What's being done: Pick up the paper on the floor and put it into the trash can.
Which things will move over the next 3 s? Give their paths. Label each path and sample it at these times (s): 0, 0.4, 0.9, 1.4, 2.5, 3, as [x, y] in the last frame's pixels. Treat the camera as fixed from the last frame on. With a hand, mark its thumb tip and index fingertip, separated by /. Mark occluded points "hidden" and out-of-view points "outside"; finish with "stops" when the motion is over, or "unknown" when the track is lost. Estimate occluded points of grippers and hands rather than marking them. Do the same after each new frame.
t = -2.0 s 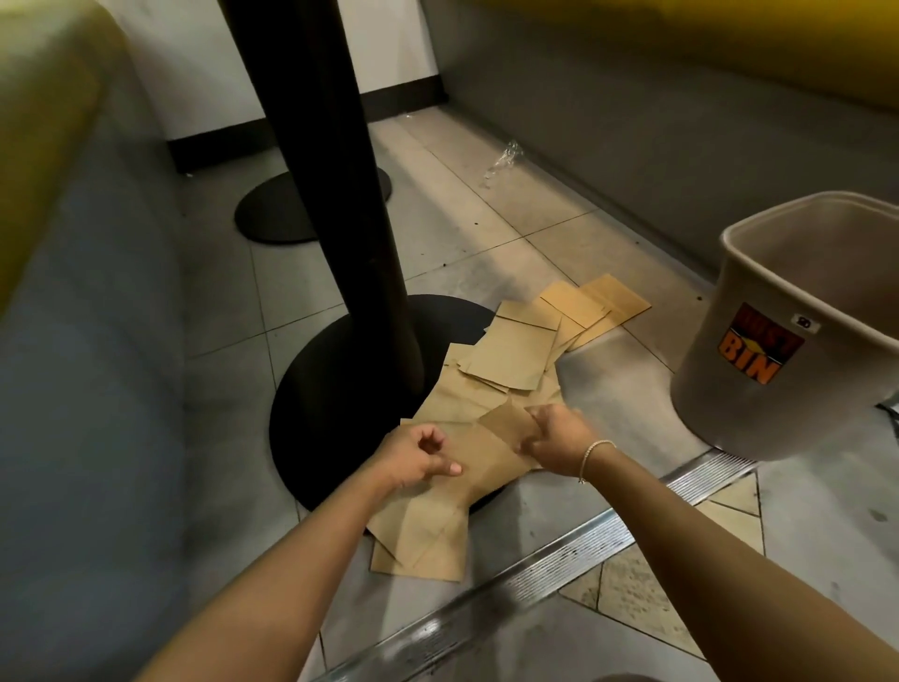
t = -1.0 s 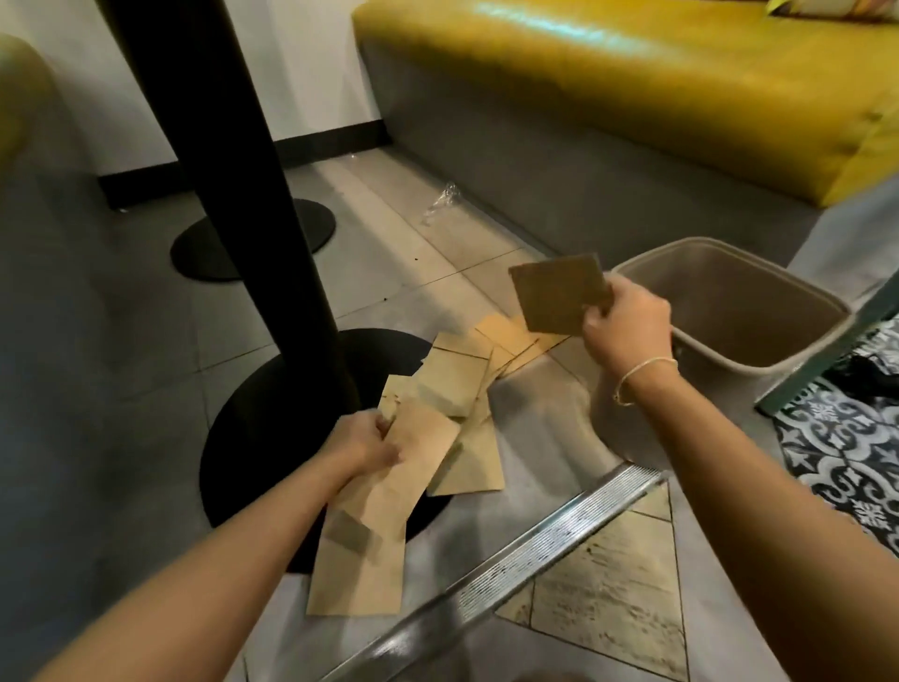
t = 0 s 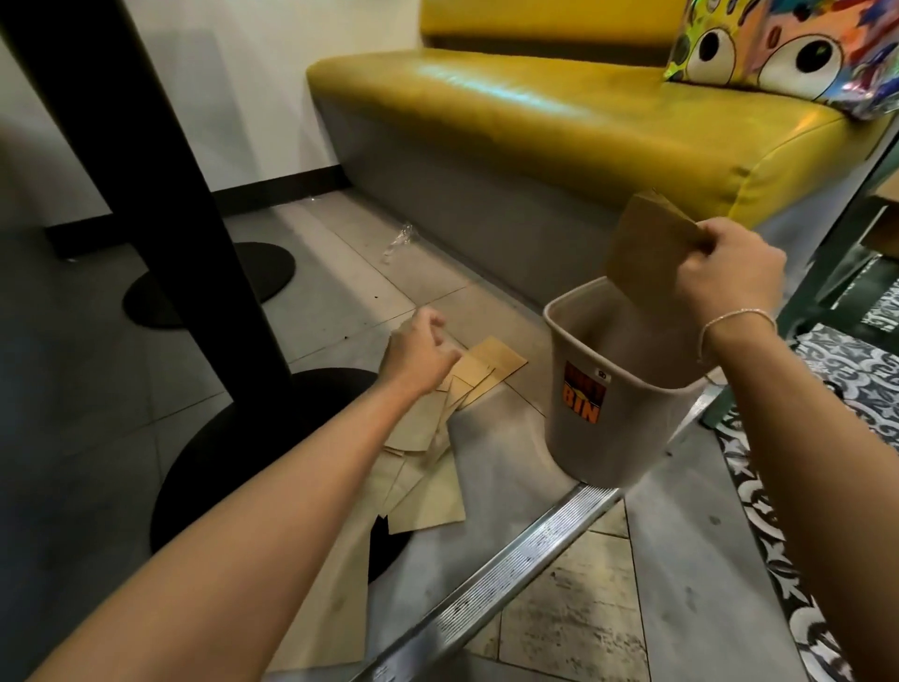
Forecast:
brown paper bag: [332, 598] [332, 598] [328, 583] [327, 587] [434, 525] [457, 501]
brown paper bag: [379, 481] [379, 481] [379, 481] [379, 481] [351, 503] [333, 497]
left hand: [462, 347]/[443, 317] [348, 469]/[336, 452] [341, 565]/[275, 537] [342, 573]/[272, 548] [329, 542]/[292, 520] [291, 517]/[287, 513]
right hand: [704, 244]/[690, 220] [592, 314]/[593, 295] [475, 421]/[463, 410] [449, 469]/[440, 455] [475, 467]/[462, 467] [491, 441]/[470, 428]

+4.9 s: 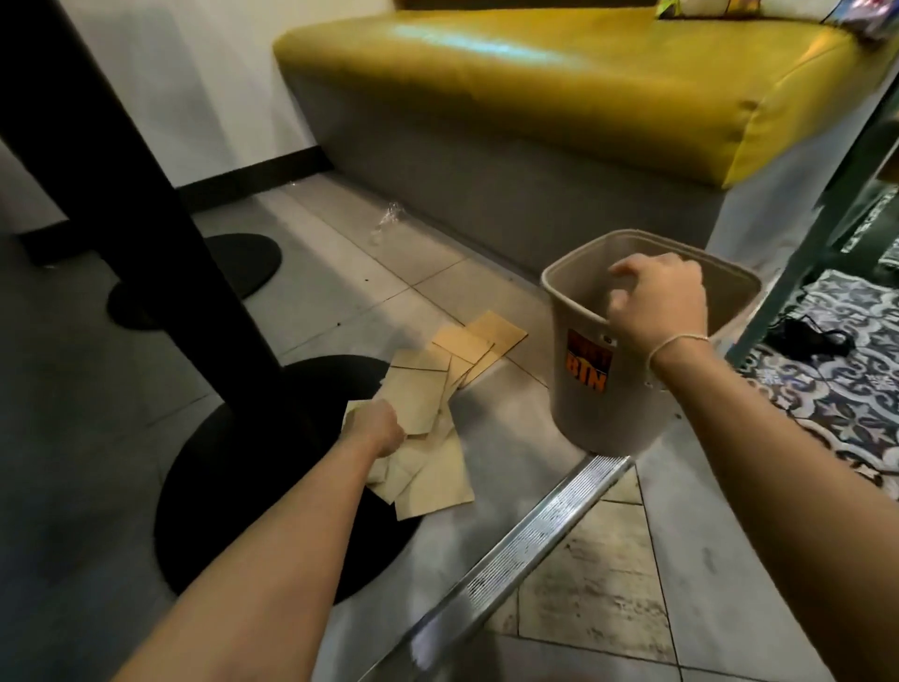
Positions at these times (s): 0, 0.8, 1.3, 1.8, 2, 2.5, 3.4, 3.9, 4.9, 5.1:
brown paper bag: [414, 394] [400, 390] [460, 382] [492, 398] [483, 400] [487, 390] [473, 375] [580, 161] hidden hidden
brown paper bag: hidden hidden [388, 391] [388, 391] [388, 391] [391, 391] [379, 366] [423, 264] [690, 190] [671, 182]
left hand: [399, 430]/[391, 429] [429, 422]/[434, 402] [415, 364]/[419, 357] [405, 453]/[407, 423] [394, 451]/[391, 426] [384, 433]/[381, 425] [362, 390]/[364, 401] [379, 295]/[380, 294] [581, 199]/[580, 202] [561, 195]/[564, 199]
right hand: [617, 283]/[612, 266] [494, 388]/[486, 364] [494, 375]/[487, 375] [515, 390]/[512, 395] [510, 393]/[504, 399] [513, 383]/[507, 391] [498, 366]/[495, 371] [630, 175]/[617, 163] [745, 200]/[767, 193] [768, 191]/[779, 194]

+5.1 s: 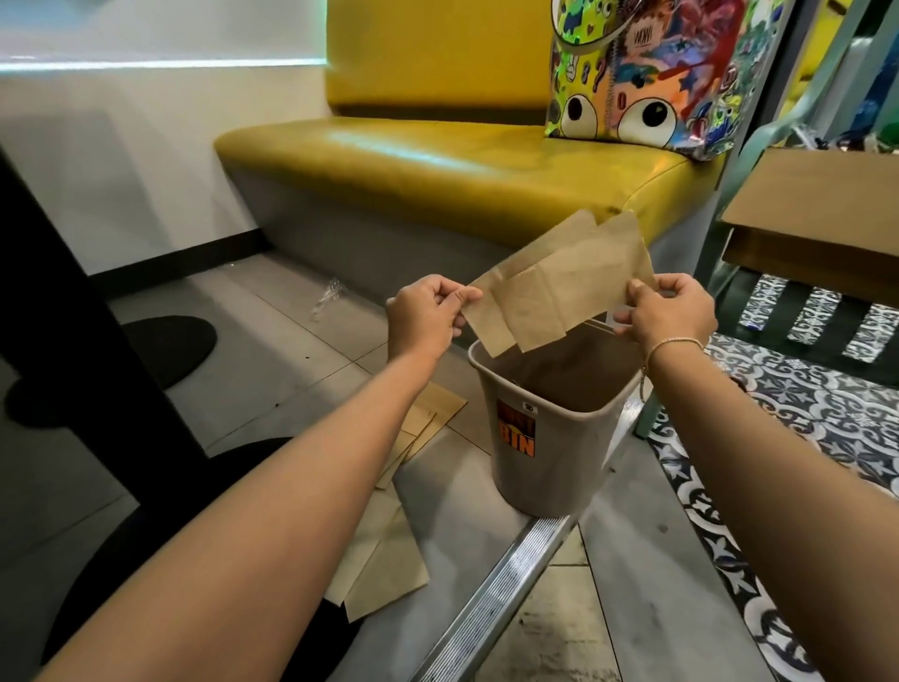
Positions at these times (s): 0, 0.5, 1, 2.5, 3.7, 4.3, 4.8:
brown paper bag: [551, 281] [527, 301] [551, 381] hidden hidden hidden hidden
brown paper bag: [276, 524] [276, 524] [276, 524] [402, 485] hidden hidden hidden
brown paper bag: [365, 537] [365, 537] [365, 537] [357, 528] [454, 333] [569, 395] hidden
brown paper bag: [391, 568] [391, 568] [391, 568] [391, 568] [391, 568] [366, 541] [400, 551]
left hand: [471, 287]/[474, 291] [461, 294]/[461, 293] [388, 460]/[382, 447] [357, 587]/[331, 552] [422, 359]/[410, 339] [384, 610]/[371, 562] [409, 537]/[409, 534]
right hand: [633, 280]/[640, 283] [548, 316]/[596, 276] [577, 331]/[578, 312] [449, 468]/[438, 459] [507, 331]/[485, 333] [572, 349]/[573, 322] [437, 508]/[413, 443]

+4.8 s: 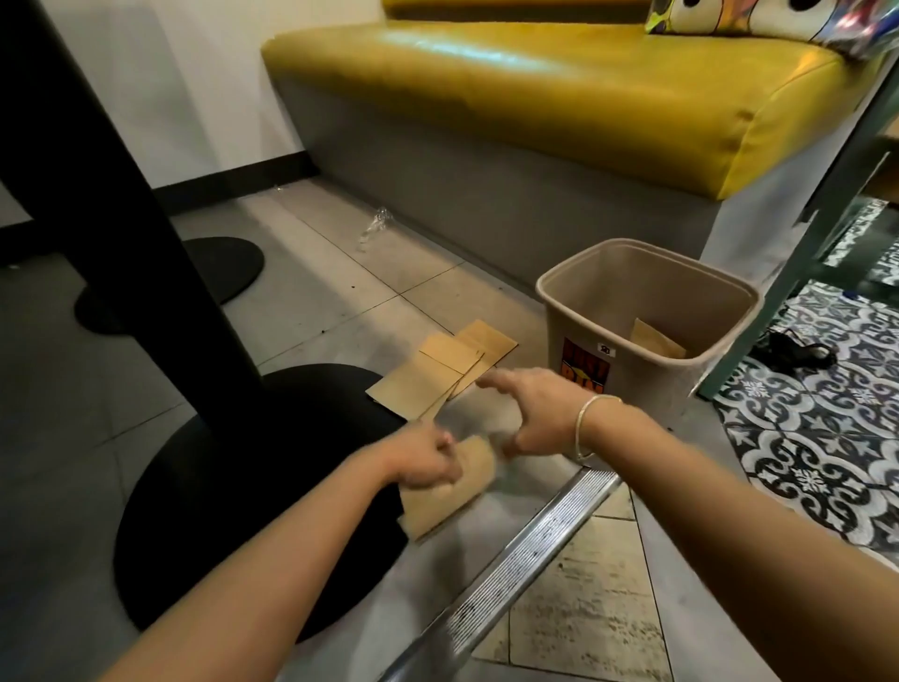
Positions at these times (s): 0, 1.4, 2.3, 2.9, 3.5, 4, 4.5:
brown paper bag: [449, 485] [507, 413] [723, 300] hidden hidden hidden hidden
brown paper bag: [414, 385] [409, 395] [602, 166] [636, 311] hidden hidden hidden
brown paper bag: [451, 354] [451, 354] [451, 354] [434, 374] [423, 387] [419, 393] [442, 397]
left hand: [460, 472]/[459, 469] [409, 435]/[402, 437] [519, 102]/[536, 82] [655, 188]/[617, 188] [436, 434]/[423, 413] [440, 434]/[410, 425] [430, 424]/[418, 430]
right hand: [495, 447]/[471, 377] [518, 389]/[512, 394] [728, 233]/[751, 201] [743, 238]/[741, 222] [515, 392]/[500, 385] [506, 431]/[494, 425] [485, 445]/[472, 418]

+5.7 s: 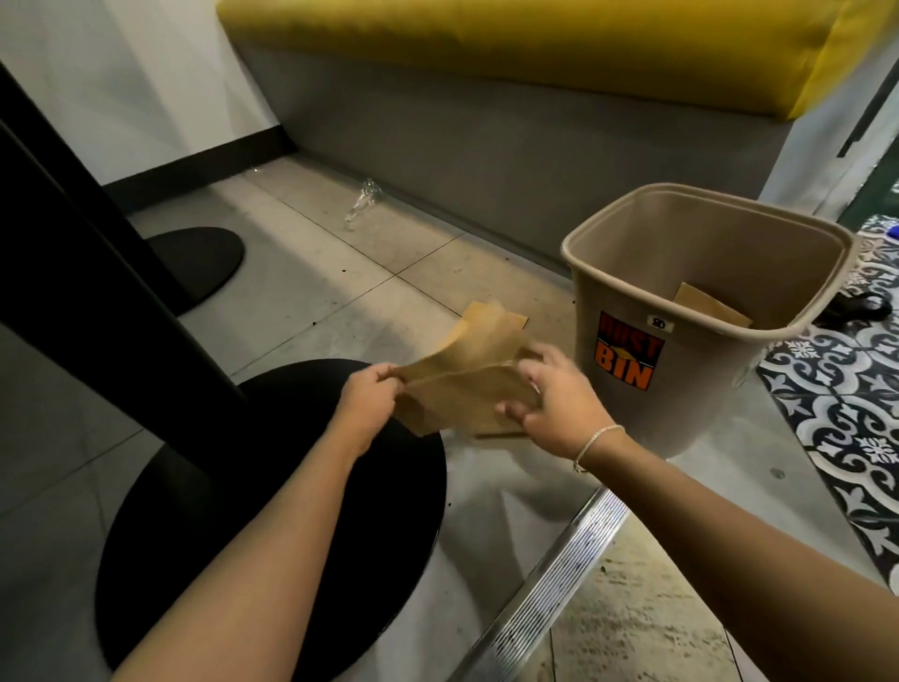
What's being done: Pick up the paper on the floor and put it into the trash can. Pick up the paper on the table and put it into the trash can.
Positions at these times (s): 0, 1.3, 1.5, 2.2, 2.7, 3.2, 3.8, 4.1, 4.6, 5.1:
brown paper bag: [464, 387] [555, 366] [557, 357] outside [889, 167] hidden hidden hidden hidden hidden
brown paper bag: [494, 314] [471, 355] [457, 350] [553, 111] [703, 229] [758, 182] hidden hidden hidden hidden
left hand: [398, 385]/[415, 380] [484, 434]/[480, 392] [478, 411]/[480, 391] outside [688, 130]/[675, 106] [810, 255]/[786, 244] unknown
right hand: [498, 406]/[507, 393] [558, 357]/[552, 352] [557, 335]/[540, 327] [794, 112]/[774, 134] [724, 179]/[718, 193] outside unknown

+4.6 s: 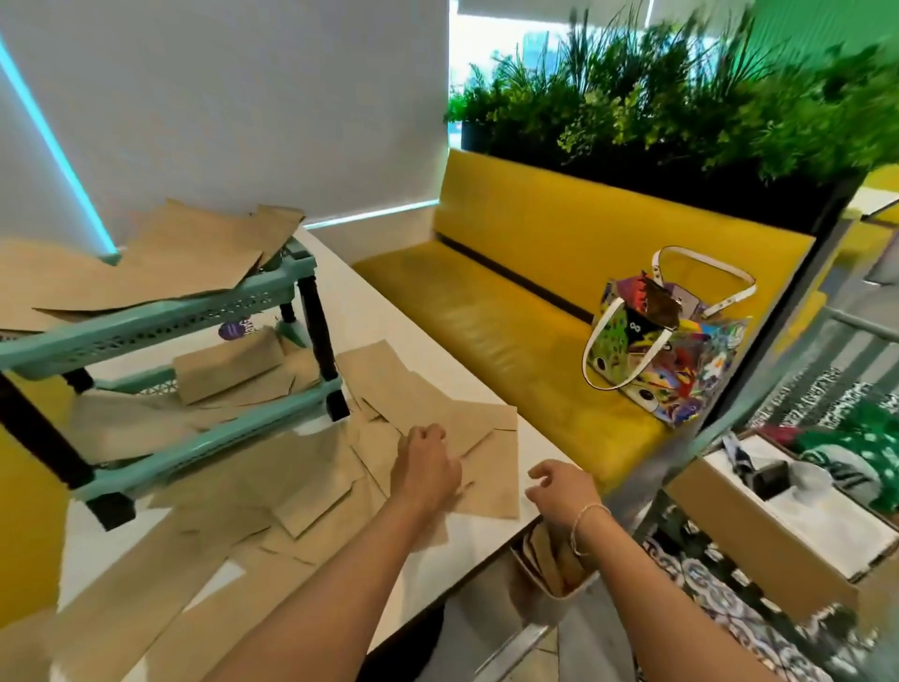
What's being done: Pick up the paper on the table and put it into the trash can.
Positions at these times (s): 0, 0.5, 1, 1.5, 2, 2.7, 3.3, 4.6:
brown paper bag: [486, 467] [488, 480] [486, 481] [547, 382] [581, 463] hidden hidden hidden
brown paper bag: [419, 408] [414, 402] [409, 408] [476, 320] [543, 373] [539, 408] [584, 490] hidden
brown paper bag: [371, 368] [371, 368] [371, 368] [371, 368] [371, 368] [371, 368] [371, 368] [493, 343]
left hand: [452, 450]/[440, 422] [481, 433]/[450, 397] [479, 412]/[458, 395] [487, 314]/[484, 310] [548, 351]/[542, 349] [544, 368]/[555, 362] [528, 375]/[510, 362] [485, 339]/[489, 347]
right hand: [527, 484]/[528, 468] [499, 414]/[496, 395] [489, 424]/[486, 413] [587, 356]/[582, 360] [597, 445]/[592, 449] [566, 402]/[560, 391] [594, 470]/[592, 466] [505, 347]/[504, 337]

